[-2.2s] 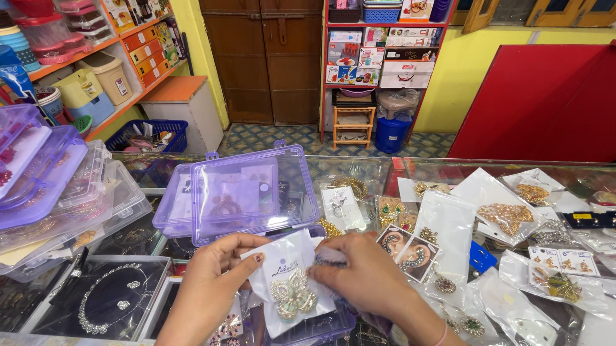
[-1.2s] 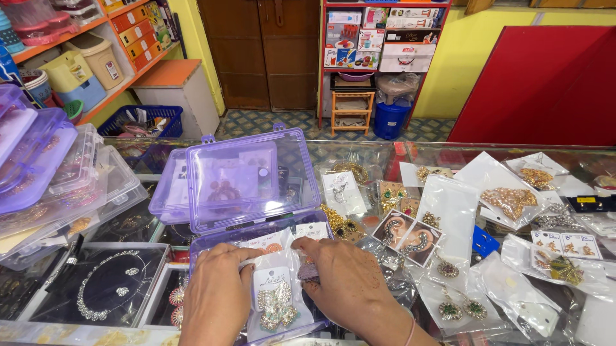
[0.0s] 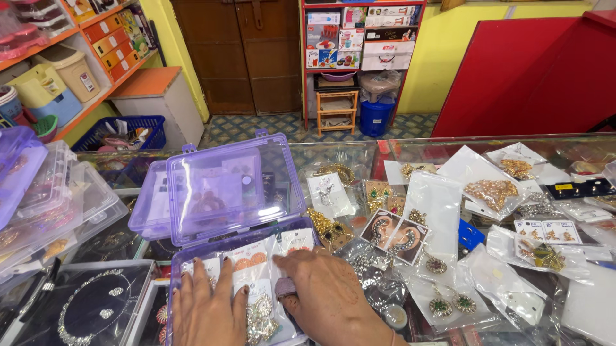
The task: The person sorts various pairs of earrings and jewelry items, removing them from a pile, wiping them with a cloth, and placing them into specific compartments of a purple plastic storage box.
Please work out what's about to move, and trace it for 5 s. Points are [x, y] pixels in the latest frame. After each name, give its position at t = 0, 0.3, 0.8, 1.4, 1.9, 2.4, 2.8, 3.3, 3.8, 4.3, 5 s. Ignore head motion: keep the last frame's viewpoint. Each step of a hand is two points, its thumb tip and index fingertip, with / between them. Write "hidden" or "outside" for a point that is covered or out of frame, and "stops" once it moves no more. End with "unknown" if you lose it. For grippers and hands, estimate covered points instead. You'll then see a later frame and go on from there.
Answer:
pastel multicolored cloth: [285, 287] [287, 281] [286, 278] [316, 245] [494, 200] [587, 175] [597, 172] [609, 169] outside [601, 205] [427, 185]
packet of pale stone earrings: [258, 312] [272, 318] [277, 317] hidden hidden hidden hidden hidden hidden hidden hidden
packet of silver Jasmine earrings: [534, 204] [534, 204] [534, 204] [534, 204] [534, 204] [534, 204] [534, 204] [534, 188] [569, 164] [502, 170] [362, 170]
left hand: [244, 291]/[225, 257] [267, 285]/[259, 248] [272, 283]/[258, 246] [285, 258]/[283, 213] [439, 212]/[450, 169] [551, 184]/[564, 149] [537, 191]/[554, 163] [534, 203]/[545, 169] [561, 167]/[537, 140] [535, 137]/[538, 134] [366, 163]/[391, 162]
right hand: [291, 296]/[281, 261] [297, 291]/[297, 269] [300, 282]/[294, 258] [318, 256]/[312, 220] [484, 205]/[483, 175] [583, 180]/[594, 151] [567, 193]/[575, 184] [566, 198]/[574, 196] outside [581, 167]/[566, 167] [439, 203]/[425, 145]

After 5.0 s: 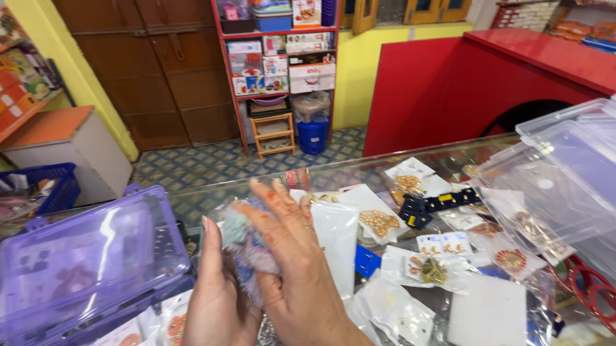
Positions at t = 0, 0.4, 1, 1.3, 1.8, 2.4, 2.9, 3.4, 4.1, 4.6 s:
pastel multicolored cloth: [250, 245] [192, 265] [200, 296] [195, 296] [122, 331] [148, 340] outside [199, 301] [108, 283] [116, 287]
packet of silver Jasmine earrings: [227, 219] [207, 243] [170, 289] [168, 295] [141, 306] [103, 321] [118, 312] [111, 300] [150, 321] [153, 322]
left hand: [201, 222]/[251, 209] [156, 245]/[221, 233] [59, 274]/[159, 218] [50, 287]/[154, 228] [76, 297]/[159, 262] outside/[45, 270] outside/[92, 251] outside/[72, 255] [23, 312]/[137, 267] [33, 304]/[140, 266]
right hand: [270, 261]/[242, 203] [213, 287]/[190, 225] [219, 290]/[201, 241] [197, 288]/[198, 244] [139, 340]/[110, 275] [162, 336]/[133, 291] outside/[119, 312] [171, 284]/[193, 257] [133, 318]/[100, 266] [144, 327]/[105, 280]

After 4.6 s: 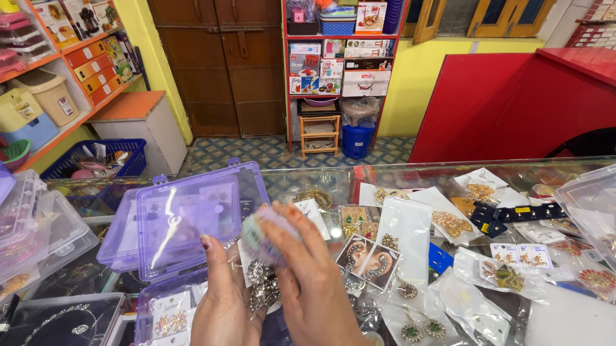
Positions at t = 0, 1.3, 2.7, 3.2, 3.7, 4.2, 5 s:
pastel multicolored cloth: [267, 235] [289, 268] [317, 297] [308, 298] [300, 305] [296, 307] [301, 302]
packet of silver Jasmine earrings: [260, 279] [230, 274] [281, 325] [281, 330] [284, 339] [282, 335] [290, 332]
left hand: [200, 241]/[258, 228] [159, 250]/[230, 226] [256, 299]/[253, 294] [251, 302]/[250, 298] [255, 314]/[252, 310] [254, 332]/[255, 309] [260, 318]/[255, 290]
right hand: [283, 272]/[263, 227] [309, 297]/[275, 272] [302, 309]/[306, 294] [300, 310]/[307, 295] [296, 323]/[292, 295] [294, 329]/[289, 302] [308, 320]/[295, 288]

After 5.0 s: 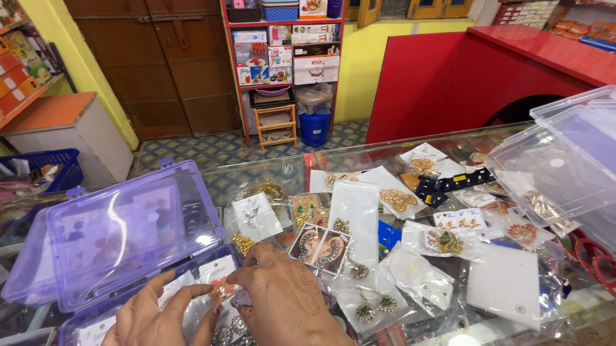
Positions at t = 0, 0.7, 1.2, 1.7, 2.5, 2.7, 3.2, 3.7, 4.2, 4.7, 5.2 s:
pastel multicolored cloth: [243, 299] [341, 259] [394, 256] [444, 213] hidden hidden hidden hidden hidden hidden [501, 149]
packet of gold and red Jasmine earrings: [422, 165] [422, 165] [422, 165] [422, 165] [422, 165] [422, 165] [430, 162] [428, 161] [427, 165] [431, 156] [396, 179]
left hand: [209, 322]/[200, 293] [301, 275]/[299, 246] [351, 261]/[347, 237] [408, 223]/[406, 196] [439, 163]/[433, 146] [437, 168]/[421, 155] [440, 172]/[420, 150] [443, 168]/[417, 153] [439, 175]/[416, 157] [446, 161]/[419, 161] [416, 167]/[393, 156]
right hand: [251, 316]/[235, 285] [336, 265]/[328, 242] [383, 254]/[378, 234] [436, 214]/[438, 195] [476, 186]/[472, 157] [473, 192]/[468, 161] [471, 195]/[466, 165] [473, 196]/[470, 160] [472, 195]/[467, 167] [482, 188]/[471, 155] [502, 165]/[509, 133]

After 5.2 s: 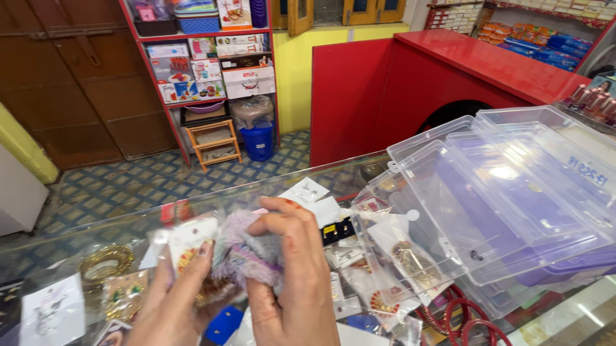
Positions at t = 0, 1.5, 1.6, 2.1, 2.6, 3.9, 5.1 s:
pastel multicolored cloth: [248, 250] outside outside outside outside outside outside
packet of gold and red Jasmine earrings: [195, 258] [87, 302] [72, 311] [81, 315] [50, 329] [60, 318] outside
left hand: [199, 250]/[195, 224] outside/[49, 256] outside/[22, 268] outside/[33, 278] outside outside/[0, 289] outside/[37, 334]
right hand: [255, 272]/[257, 226] outside outside outside outside outside outside

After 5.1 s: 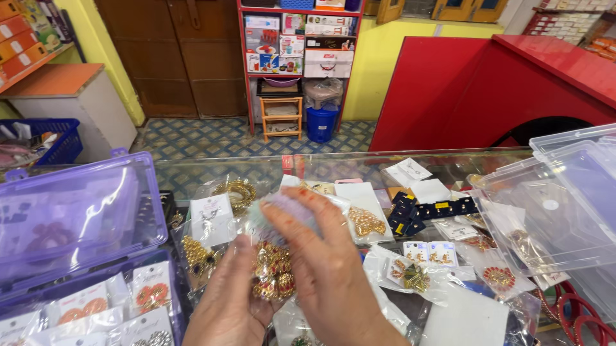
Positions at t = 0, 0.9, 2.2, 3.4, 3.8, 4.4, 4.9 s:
pastel multicolored cloth: [279, 219] [236, 294] [162, 315] hidden hidden hidden hidden
packet of gold and red Jasmine earrings: [269, 267] [143, 288] [155, 287] [161, 293] [158, 292] [144, 298] [144, 298]
left hand: [238, 241]/[253, 231] [88, 282]/[111, 269] [110, 309]/[102, 260] [124, 316]/[124, 279] [123, 317]/[122, 279] [211, 265]/[216, 223] [295, 244]/[295, 208]
right hand: [293, 244]/[268, 206] [199, 304]/[214, 295] [135, 335]/[148, 279] [149, 331]/[156, 299] [143, 332]/[150, 288] [227, 278]/[230, 242] [313, 250]/[311, 223]

